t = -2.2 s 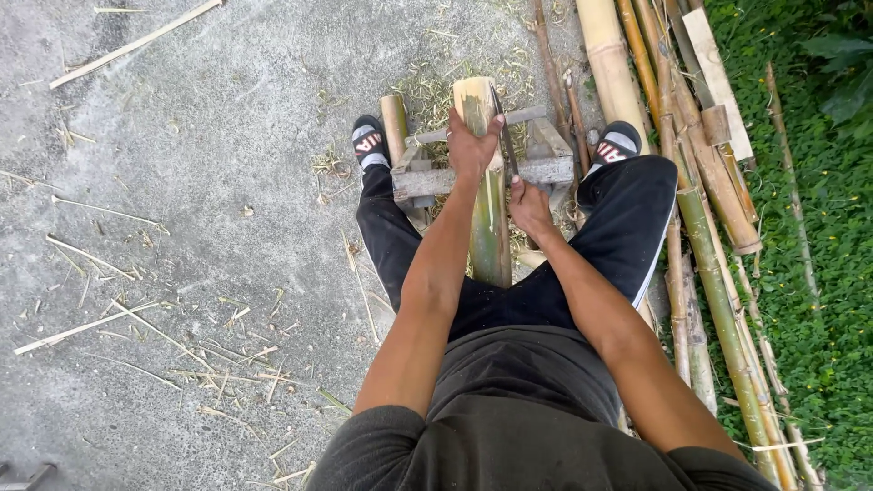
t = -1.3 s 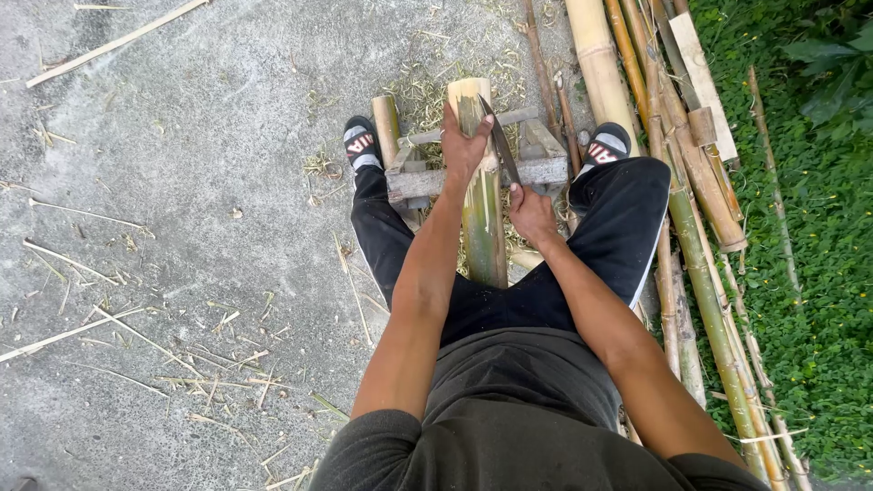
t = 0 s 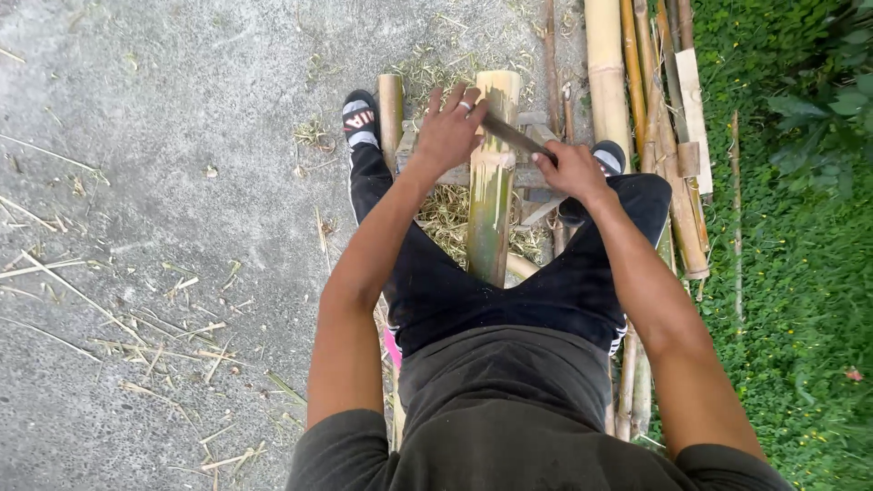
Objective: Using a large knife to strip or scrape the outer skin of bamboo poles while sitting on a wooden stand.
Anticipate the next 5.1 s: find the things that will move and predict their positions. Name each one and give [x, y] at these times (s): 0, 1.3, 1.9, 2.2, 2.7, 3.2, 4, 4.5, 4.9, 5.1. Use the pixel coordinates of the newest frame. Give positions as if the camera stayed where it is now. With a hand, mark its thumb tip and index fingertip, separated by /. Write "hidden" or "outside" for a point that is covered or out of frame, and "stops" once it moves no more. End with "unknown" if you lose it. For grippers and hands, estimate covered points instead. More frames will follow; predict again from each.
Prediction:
large knife: [518, 139] [506, 74] [509, 102] [509, 136] [503, 188] [504, 83] [505, 162] [499, 118] [504, 92] [499, 124]
left hand: [479, 138]/[484, 96] [468, 76]/[454, 71] [470, 102]/[454, 94] [469, 139]/[454, 132] [464, 185]/[451, 180] [467, 82]/[453, 70] [465, 162]/[452, 154] [460, 122]/[449, 110] [464, 93]/[451, 79] [460, 125]/[446, 112]
right hand: [536, 156]/[544, 160] [542, 86]/[552, 78] [545, 120]/[559, 115] [548, 153]/[557, 142] [539, 200]/[546, 187] [542, 98]/[551, 91] [540, 168]/[548, 160] [540, 125]/[547, 120] [545, 108]/[553, 98] [540, 129]/[545, 124]

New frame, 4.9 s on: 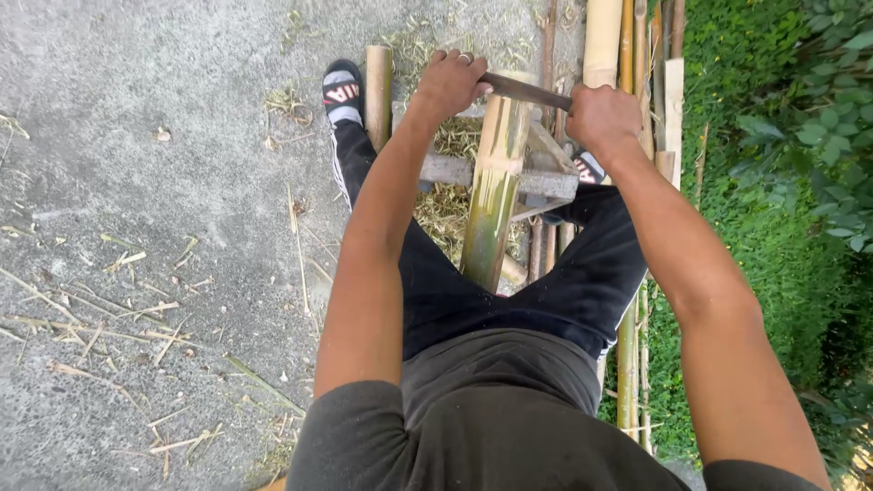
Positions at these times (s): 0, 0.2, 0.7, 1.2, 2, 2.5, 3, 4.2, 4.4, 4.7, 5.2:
large knife: [532, 94] [522, 127] [519, 145] [518, 137] [523, 121] [519, 138] [517, 179] [514, 149] [513, 152] [523, 129] [552, 80]
left hand: [489, 88]/[475, 72] [481, 122]/[466, 106] [480, 145]/[466, 133] [475, 136]/[464, 124] [480, 116]/[468, 99] [477, 136]/[465, 123] [475, 179]/[465, 162] [477, 140]/[465, 125] [473, 153]/[460, 141] [480, 127]/[468, 112] [510, 73]/[499, 63]
right hand: [574, 118]/[581, 108] [566, 138]/[569, 134] [566, 157]/[568, 153] [561, 147]/[564, 143] [569, 130]/[570, 126] [570, 145]/[566, 142] [561, 189]/[562, 183] [564, 155]/[559, 154] [563, 160]/[557, 157] [566, 139]/[569, 134] [583, 105]/[585, 98]

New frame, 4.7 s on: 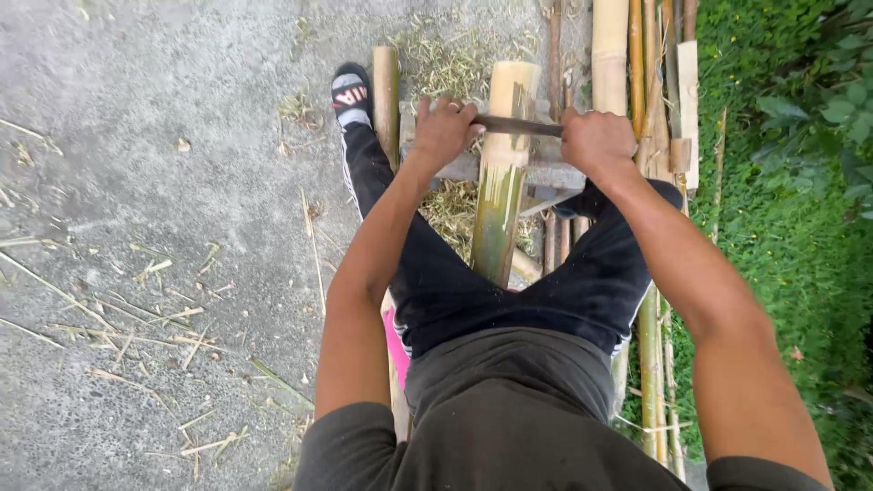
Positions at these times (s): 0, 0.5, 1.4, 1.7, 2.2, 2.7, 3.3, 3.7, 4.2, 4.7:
large knife: [525, 127] [554, 75] [538, 160] [535, 168] [543, 89] [542, 119] [545, 116] [545, 94] [540, 153] [545, 109]
left hand: [482, 127]/[470, 112] [511, 70]/[498, 61] [497, 159]/[484, 150] [494, 160]/[481, 152] [498, 85]/[486, 74] [499, 114]/[483, 107] [503, 112]/[490, 99] [502, 86]/[490, 71] [500, 148]/[482, 144] [504, 105]/[489, 93]
right hand: [569, 135]/[573, 129] [588, 99]/[590, 91] [578, 180]/[578, 170] [576, 185]/[579, 174] [584, 111]/[589, 99] [583, 139]/[582, 129] [585, 135]/[586, 122] [583, 118]/[595, 108] [586, 165]/[591, 158] [588, 128]/[586, 122]

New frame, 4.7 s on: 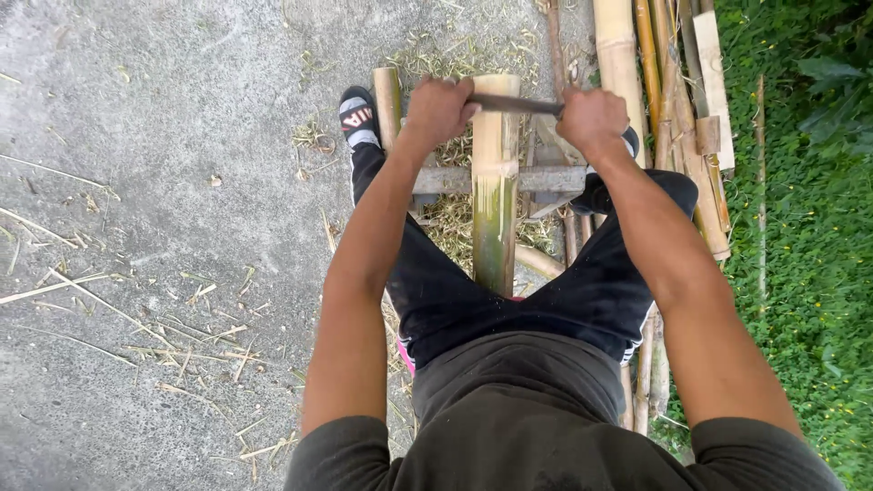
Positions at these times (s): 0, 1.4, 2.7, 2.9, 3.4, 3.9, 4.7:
large knife: [521, 105] [520, 195] [520, 147] [520, 155] [522, 148] [527, 202] [614, 167]
left hand: [478, 107]/[463, 97] [482, 203]/[468, 197] [474, 148]/[458, 149] [478, 149]/[462, 145] [479, 157]/[467, 150] [486, 212]/[481, 196] [517, 227]/[460, 202]
right hand: [568, 118]/[567, 111] [559, 202]/[561, 192] [555, 162]/[561, 151] [556, 169]/[559, 160] [558, 162]/[562, 152] [571, 209]/[571, 201] [649, 196]/[655, 191]

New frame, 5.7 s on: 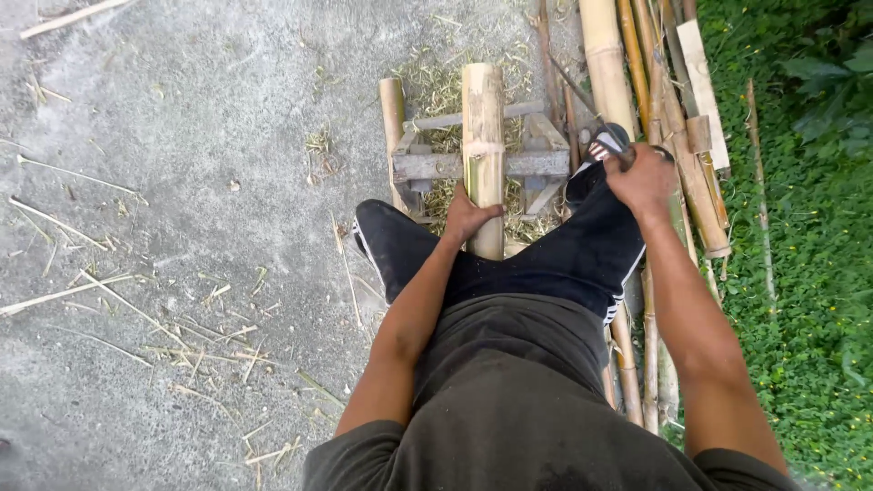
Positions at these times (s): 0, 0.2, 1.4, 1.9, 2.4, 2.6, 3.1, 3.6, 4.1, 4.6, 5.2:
large knife: [595, 116] [541, 133] [517, 136] [518, 129] [519, 135] [521, 143] [519, 130] [520, 130] [520, 130] [514, 149] [514, 143]
left hand: [501, 209]/[467, 181] [496, 183]/[482, 147] [508, 127]/[485, 96] [509, 120]/[488, 87] [509, 121]/[488, 84] [510, 137]/[488, 103] [509, 125]/[488, 89] [512, 120]/[491, 83] [509, 120]/[491, 85] [506, 141]/[487, 104] [507, 134]/[491, 96]
right hand: [610, 160]/[627, 154] [552, 177]/[570, 158] [529, 165]/[547, 170] [528, 160]/[544, 167] [534, 162]/[547, 164] [535, 176]/[550, 177] [531, 162]/[547, 168] [531, 154]/[546, 154] [527, 160]/[543, 168] [525, 179]/[539, 184] [522, 174]/[537, 180]

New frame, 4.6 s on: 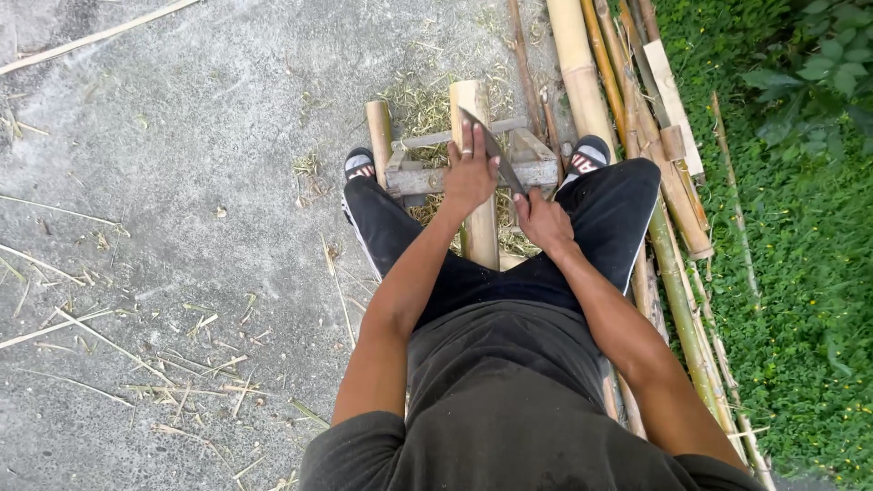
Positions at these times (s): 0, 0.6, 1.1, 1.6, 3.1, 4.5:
large knife: [505, 166] [504, 160] [509, 148] [502, 164] [508, 144] [513, 150]
left hand: [497, 159]/[476, 124] [497, 152]/[479, 116] [505, 137]/[490, 92] [498, 156]/[477, 124] [503, 134]/[484, 105] [504, 137]/[487, 109]
right hand: [518, 196]/[532, 199] [514, 190]/[529, 195] [518, 178]/[525, 187] [512, 192]/[523, 199] [516, 175]/[526, 184] [520, 182]/[532, 192]

